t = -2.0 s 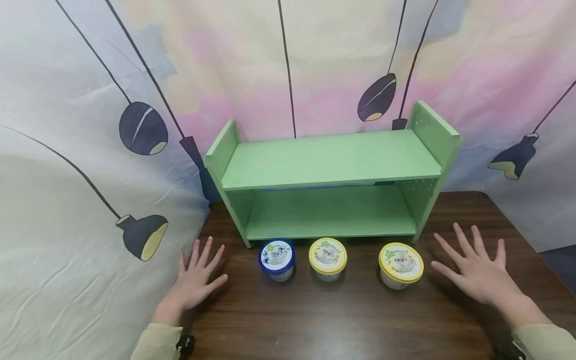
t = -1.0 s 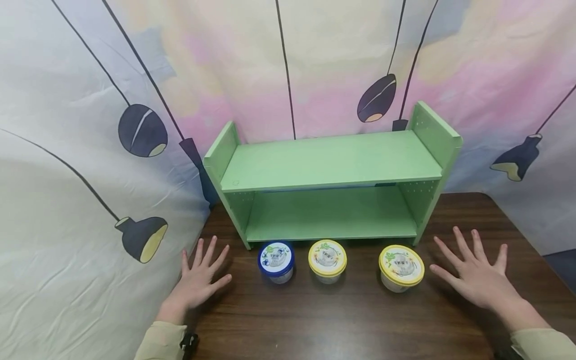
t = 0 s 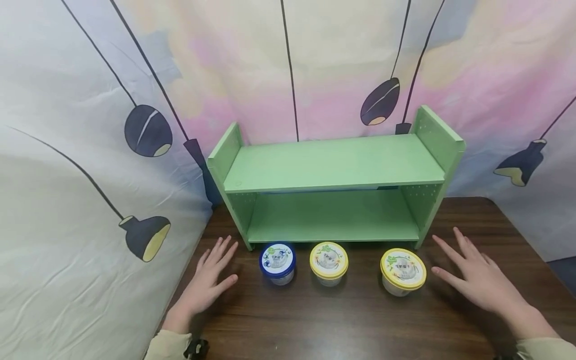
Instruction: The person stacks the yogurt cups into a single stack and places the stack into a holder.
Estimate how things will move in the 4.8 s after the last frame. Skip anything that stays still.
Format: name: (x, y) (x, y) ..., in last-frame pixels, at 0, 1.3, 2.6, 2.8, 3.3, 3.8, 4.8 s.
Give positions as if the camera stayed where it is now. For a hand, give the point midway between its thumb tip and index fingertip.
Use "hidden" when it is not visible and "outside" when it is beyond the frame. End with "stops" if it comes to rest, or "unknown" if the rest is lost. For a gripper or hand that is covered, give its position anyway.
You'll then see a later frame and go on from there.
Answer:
yogurt cup with yellow lid: (402, 273) (402, 273) (402, 272) (402, 273) (401, 273) (401, 273) (394, 263)
left hand: (229, 260) (265, 257) (260, 261) stops
right hand: (428, 252) (410, 265) (403, 269) (402, 269) (401, 270) (400, 270) (393, 261)

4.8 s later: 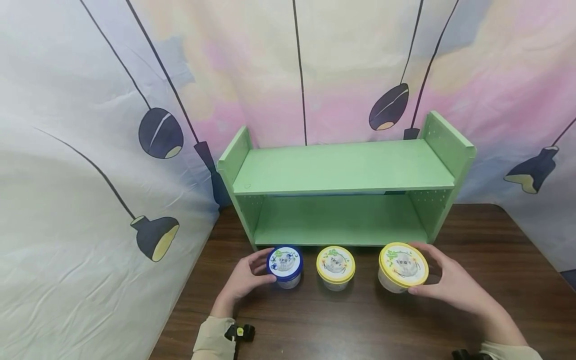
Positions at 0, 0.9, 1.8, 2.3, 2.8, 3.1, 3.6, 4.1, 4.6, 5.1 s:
yogurt cup with yellow lid: (401, 268) (362, 247) (318, 247) (299, 247) (292, 249) (290, 250) (285, 250) (283, 250) stops
right hand: (401, 266) (361, 244) (314, 244) (295, 244) (288, 245) (286, 246) (281, 246) (278, 245) stops

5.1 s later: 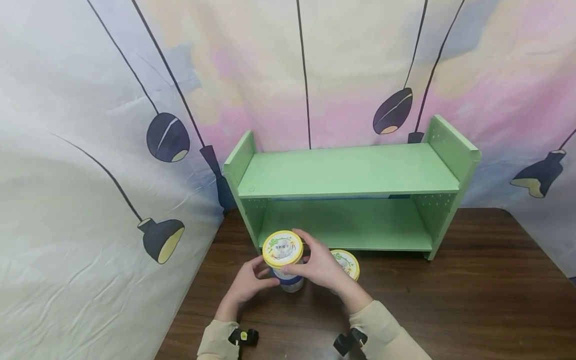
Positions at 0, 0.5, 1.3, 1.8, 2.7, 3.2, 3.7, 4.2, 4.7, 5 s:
right hand: (280, 249) (280, 248) (309, 250) (329, 251) (337, 263) (336, 269) stops

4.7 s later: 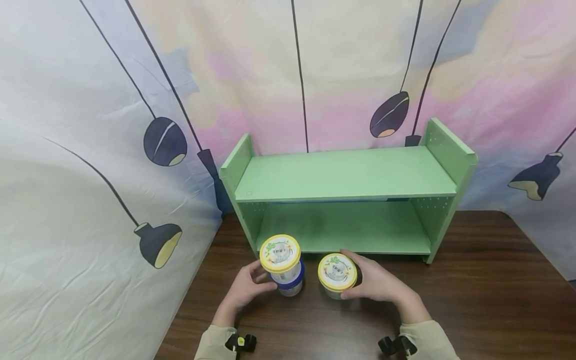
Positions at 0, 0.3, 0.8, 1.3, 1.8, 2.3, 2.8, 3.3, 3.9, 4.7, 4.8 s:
yogurt cup with yellow lid: (337, 276) (337, 277) (337, 277) (337, 276) (338, 275) (339, 273) (338, 269) (339, 259) (340, 253) (330, 244) (330, 240)
right hand: (334, 272) (334, 272) (333, 274) (332, 274) (334, 272) (333, 272) (334, 268) (334, 258) (336, 251) (329, 240) (329, 237)

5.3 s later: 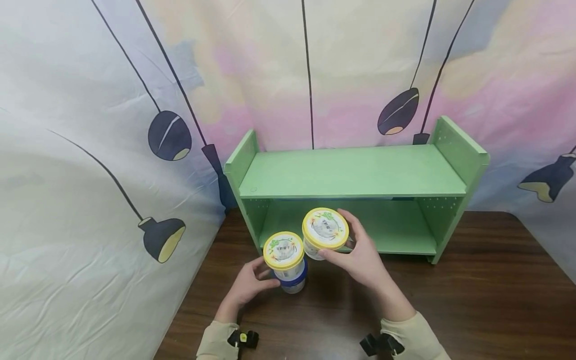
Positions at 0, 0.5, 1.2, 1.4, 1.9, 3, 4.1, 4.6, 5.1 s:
yogurt cup with yellow lid: (324, 234) (310, 233) (292, 232) (287, 233) (282, 235) stops
right hand: (322, 230) (307, 230) (288, 227) (282, 228) (277, 228) (275, 228) (291, 236) (299, 244) (298, 254)

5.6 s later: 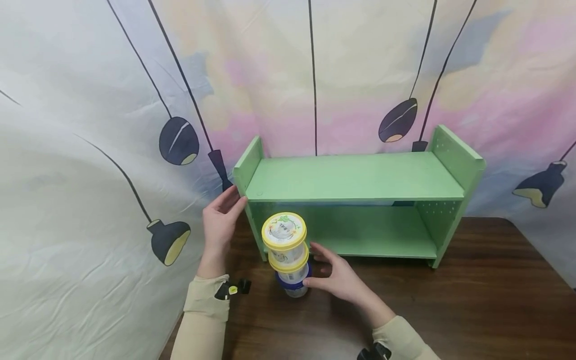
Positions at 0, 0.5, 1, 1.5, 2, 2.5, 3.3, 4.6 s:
right hand: (300, 261) (302, 261) (300, 264) (295, 268) (293, 270) (292, 270) (292, 270) (299, 268)

